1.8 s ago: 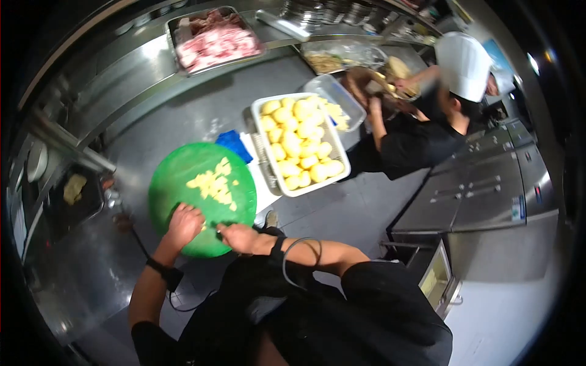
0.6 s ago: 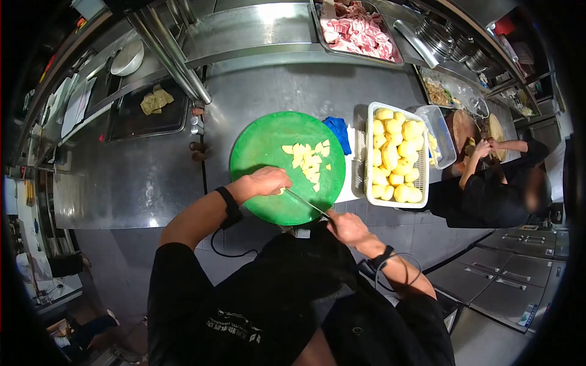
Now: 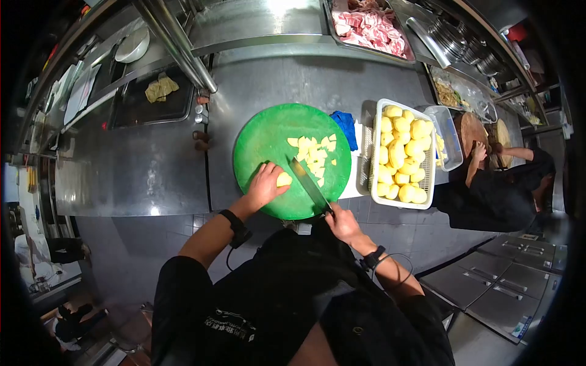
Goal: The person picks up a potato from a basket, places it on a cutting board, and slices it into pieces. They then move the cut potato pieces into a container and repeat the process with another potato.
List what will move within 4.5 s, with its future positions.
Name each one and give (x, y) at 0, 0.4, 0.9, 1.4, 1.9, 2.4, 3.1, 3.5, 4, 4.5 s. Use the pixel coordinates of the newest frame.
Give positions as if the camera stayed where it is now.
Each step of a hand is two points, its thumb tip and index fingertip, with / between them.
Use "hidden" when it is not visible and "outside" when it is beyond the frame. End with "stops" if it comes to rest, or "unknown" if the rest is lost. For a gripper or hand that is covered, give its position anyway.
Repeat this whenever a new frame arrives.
steel cleaver: (309, 186) (293, 177) (295, 174) (298, 177) (289, 177) (287, 176) (284, 177) (288, 180) (283, 178) (279, 177)
left hand: (285, 188)/(283, 173) (284, 190)/(280, 176) (284, 188)/(284, 183) (285, 187)/(285, 184) (283, 189)/(284, 185) (280, 189)/(281, 186) stops
right hand: (327, 215)/(329, 206) (313, 206)/(316, 199) (318, 201)/(320, 196) (319, 204)/(322, 200) (311, 205)/(314, 200) (310, 205)/(313, 198) (307, 206)/(309, 198) (310, 209)/(312, 202) (304, 207)/(305, 198) (302, 206)/(303, 198)

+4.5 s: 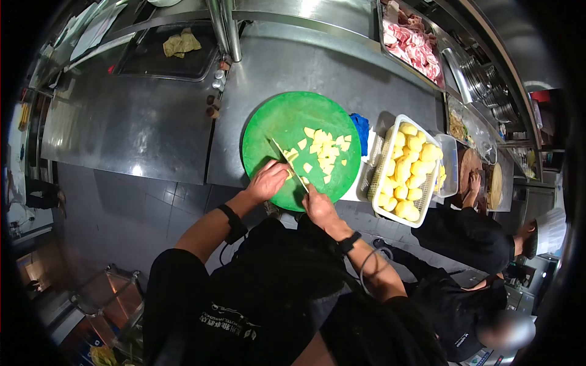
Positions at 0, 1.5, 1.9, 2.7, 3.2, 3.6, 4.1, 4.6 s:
steel cleaver: (289, 164) (291, 167) (288, 163) (290, 166) (289, 169) (291, 158) (290, 163) (357, 175)
heap of chopped potato pieces: (297, 158) (297, 158) (297, 158) (297, 158) (297, 158) (292, 164) (300, 155) (312, 158)
left hand: (285, 179)/(288, 175) (282, 180)/(285, 176) (281, 181)/(284, 177) (279, 181)/(283, 177) (280, 181)/(284, 177) (271, 179)/(272, 172) (324, 194)/(332, 163) (307, 175)/(311, 147)
right hand: (306, 199)/(309, 191) (309, 202)/(311, 192) (308, 196)/(310, 185) (311, 198)/(313, 189) (306, 201)/(308, 192) (321, 189)/(323, 178) (334, 188)/(337, 172) (379, 207)/(383, 204)

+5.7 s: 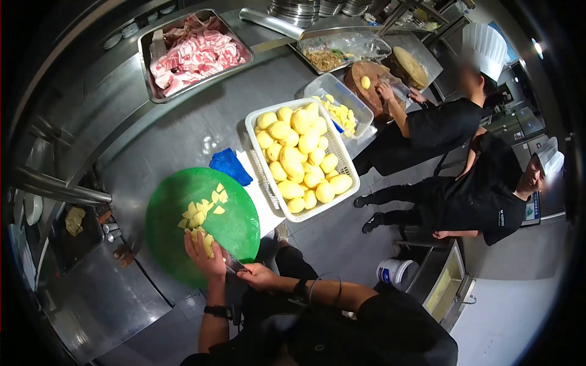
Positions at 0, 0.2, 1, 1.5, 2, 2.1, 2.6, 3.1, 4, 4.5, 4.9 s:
steel cleaver: (229, 262) (234, 252) (375, 102) (381, 110) (377, 95) (363, 88) (249, 197) (232, 205) (368, 96) (386, 99) (378, 108)
heap of chopped potato pieces: (201, 241) (199, 230) (352, 84) (353, 90) (352, 96) hidden hidden hidden hidden hidden hidden
pile of chopped potato pieces: (205, 208) (205, 208) (205, 208) (205, 208) (205, 208) (205, 208) (205, 210) (219, 197) (333, 74) (336, 102) (336, 102)
left hand: (213, 244)/(199, 232) (215, 233)/(198, 220) (353, 88)/(347, 80) (375, 97)/(371, 85) (350, 91)/(343, 87) (332, 87)/(324, 82) (202, 224)/(176, 217) (226, 201)/(211, 183) (366, 82)/(367, 67) (340, 98)/(338, 94) (325, 117)/(308, 101)
right hand: (237, 273)/(235, 274) (244, 266)/(239, 265) (379, 118)/(378, 125) (385, 120)/(387, 124) (386, 113)/(390, 121) (378, 109)/(381, 117) (269, 218)/(275, 223) (246, 224)/(252, 229) (371, 116)/(372, 122) (393, 116)/(393, 121) (389, 126)/(390, 130)

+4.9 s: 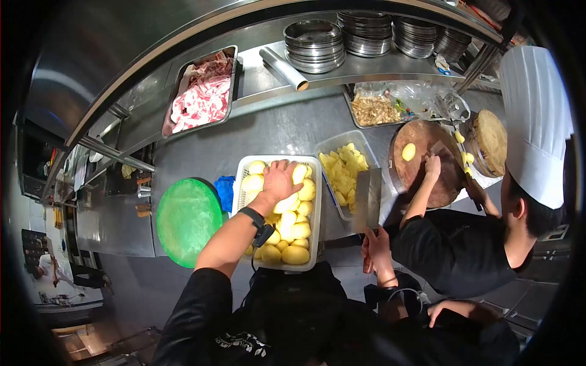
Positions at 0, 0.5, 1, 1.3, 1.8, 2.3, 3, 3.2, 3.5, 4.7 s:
steel cleaver: (367, 199) (358, 219) (342, 223) (333, 221) (230, 208) (178, 220) (196, 223) (194, 226) (193, 237) (170, 243)
large whole peeled potato: hidden hidden (289, 178) (288, 172) (185, 218) (171, 217) stops
peeled potato: hidden hidden hidden hidden (194, 237) (180, 234) (175, 235) (172, 234) (180, 236) (184, 242)
left hand: (300, 186)/(291, 164) (300, 188)/(295, 172) (295, 188)/(285, 173) (294, 181)/(284, 166) (190, 219)/(183, 214) (170, 215)/(164, 213) (173, 244)/(169, 230) (168, 238)/(165, 227) (175, 243)/(173, 236) (179, 248)/(177, 245)
right hand: (367, 227)/(366, 232) (354, 248)/(356, 251) (341, 250)/(343, 255) (334, 251)/(336, 255) (248, 232)/(254, 235) (187, 237)/(192, 240) (200, 246)/(205, 242) (199, 248)/(204, 247) (202, 257)/(207, 255) (178, 261)/(182, 257)

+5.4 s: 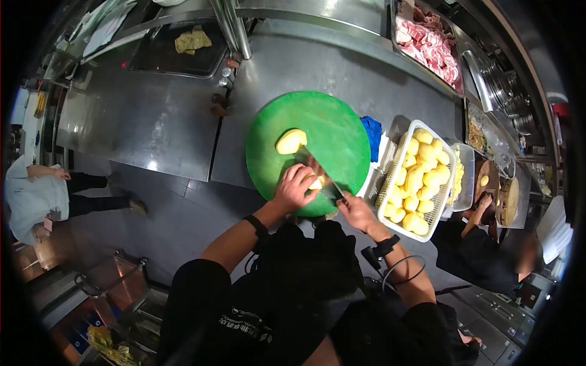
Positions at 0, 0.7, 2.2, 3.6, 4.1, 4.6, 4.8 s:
steel cleaver: (320, 174) (342, 185) (325, 186) (336, 200) (362, 192) (352, 168) (347, 166)
peeled potato half: hidden (333, 168) (315, 153) (315, 153) (315, 153) (331, 158) (331, 159)
left hand: (316, 191)/(315, 179) (336, 178)/(339, 168) (303, 184)/(303, 181) (306, 183)/(313, 177) (313, 181)/(319, 166) (326, 163)/(331, 155) (325, 164)/(330, 160)
right hand: (338, 204)/(339, 199) (366, 206)/(359, 192) (354, 212)/(354, 202) (361, 227)/(360, 218) (377, 227)/(379, 224) (367, 203)/(370, 193) (365, 201)/(368, 197)

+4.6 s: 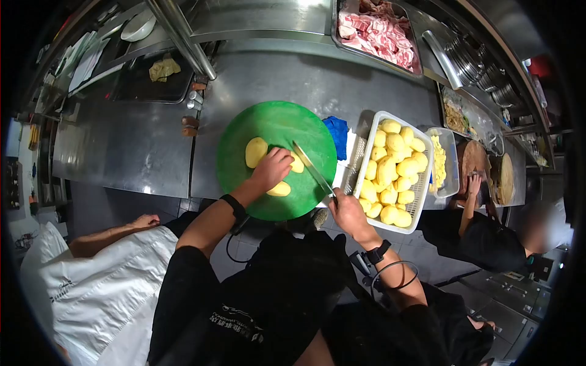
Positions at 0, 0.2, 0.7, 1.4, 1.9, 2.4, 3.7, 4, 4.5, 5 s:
steel cleaver: (312, 169) (305, 168) (296, 160) (317, 182) (331, 191) (312, 196) (301, 188) (300, 188) (299, 189) (292, 186)
peeled potato half: (295, 163) (295, 164) (295, 163) (297, 167) (293, 159) (284, 153) stops
left hand: (289, 168)/(292, 160) (288, 169)/(291, 165) (289, 171)/(292, 166) (295, 165)/(299, 162) (289, 165)/(294, 155) (280, 199)/(282, 182) (286, 190)/(288, 187) (286, 191)/(287, 187) (282, 191)/(282, 190) (282, 193)/(282, 191)
right hand: (331, 201)/(334, 191) (327, 199)/(331, 195) (317, 191)/(319, 184) (333, 207)/(335, 201) (344, 226)/(347, 222) (325, 229)/(329, 223) (319, 220)/(323, 213) (319, 221)/(322, 211) (317, 222)/(320, 211) (310, 219)/(314, 210)

